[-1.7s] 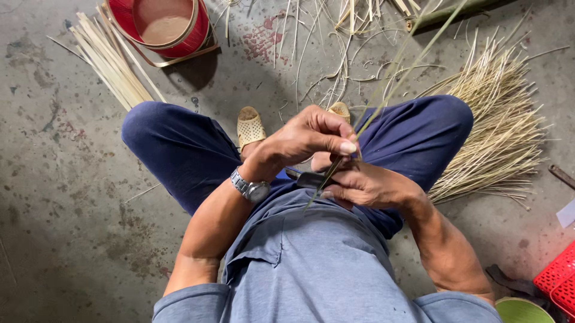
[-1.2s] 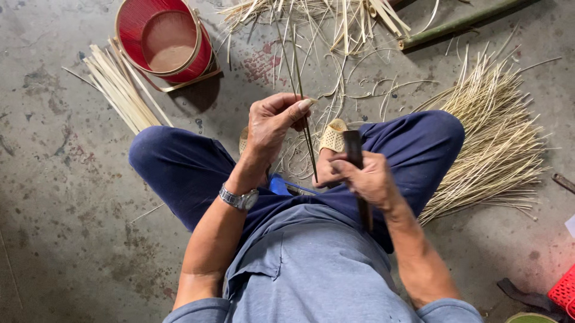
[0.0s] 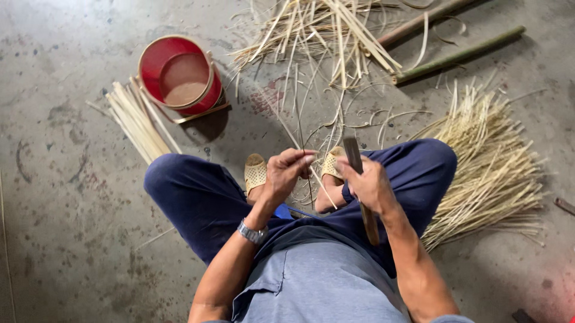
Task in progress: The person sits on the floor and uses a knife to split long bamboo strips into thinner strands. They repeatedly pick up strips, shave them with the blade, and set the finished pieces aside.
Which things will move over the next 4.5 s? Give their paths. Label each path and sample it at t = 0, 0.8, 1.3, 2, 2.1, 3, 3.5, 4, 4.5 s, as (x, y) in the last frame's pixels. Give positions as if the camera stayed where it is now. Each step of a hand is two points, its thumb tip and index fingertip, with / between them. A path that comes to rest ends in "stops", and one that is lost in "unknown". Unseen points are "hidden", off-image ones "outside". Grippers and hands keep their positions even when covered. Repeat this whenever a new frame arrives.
knife with dark blade and wooden handle: (361, 190) (323, 164) (374, 184) (377, 241) (375, 241) (370, 244) (371, 244) (375, 245) (388, 248)
long thin bamboo strip: (305, 159) (280, 83) (332, 149) (315, 219) (314, 220) (313, 223) (313, 223) (292, 207) (276, 196)
left hand: (310, 159)/(315, 154) (235, 22)/outside (319, 162)/(325, 149) (331, 231)/(332, 215) (333, 234)/(332, 217) (329, 234)/(330, 222) (331, 237)/(329, 223) (331, 241)/(328, 225) (331, 246)/(329, 232)
right hand: (340, 167)/(338, 162) (310, 163)/(313, 159) (368, 157)/(352, 155) (358, 244)/(351, 225) (357, 250)/(349, 230) (356, 254)/(344, 231) (354, 251)/(344, 235) (358, 251)/(348, 233) (359, 254)/(347, 232)

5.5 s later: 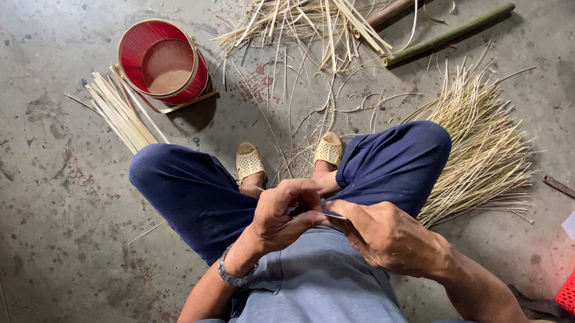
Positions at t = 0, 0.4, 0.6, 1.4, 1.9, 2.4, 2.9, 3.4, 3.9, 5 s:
knife with dark blade and wooden handle: (350, 223) (375, 215) (400, 214) (338, 194) (351, 175) (325, 152) (353, 148) (358, 145) (323, 153) (333, 148)
long thin bamboo strip: (292, 203) (259, 183) (195, 178) (237, 174) (244, 158) (269, 155) (287, 137) (300, 134) (299, 124) (332, 121)
left hand: (326, 218)/(317, 184) (345, 212)/(332, 159) (363, 211)/(358, 144) (313, 134)/(289, 108) (215, 112)/(227, 106) (243, 107)/(247, 90) (287, 133)/(291, 128) (300, 140)/(299, 132) (289, 123)/(292, 119) (288, 156)/(287, 143)
right hand: (341, 233)/(333, 205) (361, 225)/(346, 193) (384, 210)/(370, 178) (321, 157)/(309, 152) (340, 139)/(327, 127) (309, 126)/(301, 129) (345, 114)/(338, 117) (360, 111)/(354, 116) (311, 128)/(301, 123) (323, 120)/(313, 121)

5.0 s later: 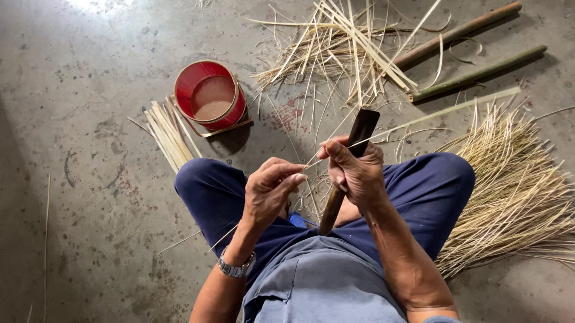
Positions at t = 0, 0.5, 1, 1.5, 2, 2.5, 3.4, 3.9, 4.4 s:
knife with dark blade and wooden handle: (346, 172) (344, 172) (333, 180) (338, 177) (333, 176) (340, 177) (328, 191) (329, 190) (339, 184)
long thin bamboo strip: (346, 148) (355, 145) (332, 139) (368, 118) (357, 119) (361, 139) (355, 136) (365, 139) (374, 140)
left hand: (304, 178)/(303, 167) (304, 174)/(307, 176) (299, 163)/(303, 164) (246, 155)/(256, 153) (287, 193)/(295, 189) (282, 203)/(290, 196) (287, 194)/(292, 189) (291, 193)/(295, 191) (289, 191)/(297, 190)
right hand: (337, 146)/(327, 147) (335, 153)/(325, 150) (316, 158)/(311, 154) (326, 151)/(320, 152) (315, 155)/(310, 154) (327, 160)/(321, 158) (303, 177)/(300, 178) (310, 173)/(306, 173) (322, 167)/(318, 167)

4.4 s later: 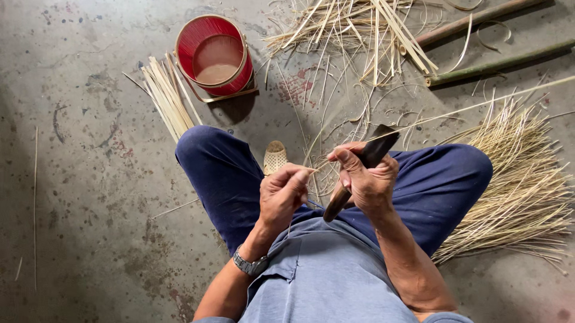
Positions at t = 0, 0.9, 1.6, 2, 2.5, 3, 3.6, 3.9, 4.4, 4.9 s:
knife with dark blade and wooden handle: (359, 172) (392, 165) (359, 176) (360, 176) (369, 175) (367, 179) (347, 181) (356, 180) (477, 191) (454, 230)
long thin bamboo strip: (404, 128) (420, 127) (421, 120) (381, 151) (405, 154) (425, 158) (366, 158) (353, 151) (456, 176) hidden
left hand: (303, 173)/(311, 173) (310, 184)/(315, 169) (315, 184)/(320, 166) (304, 171)/(308, 157) (303, 173)/(313, 174) (308, 162)/(316, 164) (307, 159)/(316, 158) (317, 162)/(324, 159) (364, 177)/(368, 163) (316, 177)/(312, 172)
right hand: (343, 152)/(339, 151) (382, 139)/(375, 145) (339, 156)/(335, 153) (341, 159)/(338, 157) (349, 161)/(347, 157) (345, 168)/(342, 160) (326, 171)/(321, 170) (336, 162)/(332, 154) (471, 159)/(470, 162) (450, 203)/(452, 209)

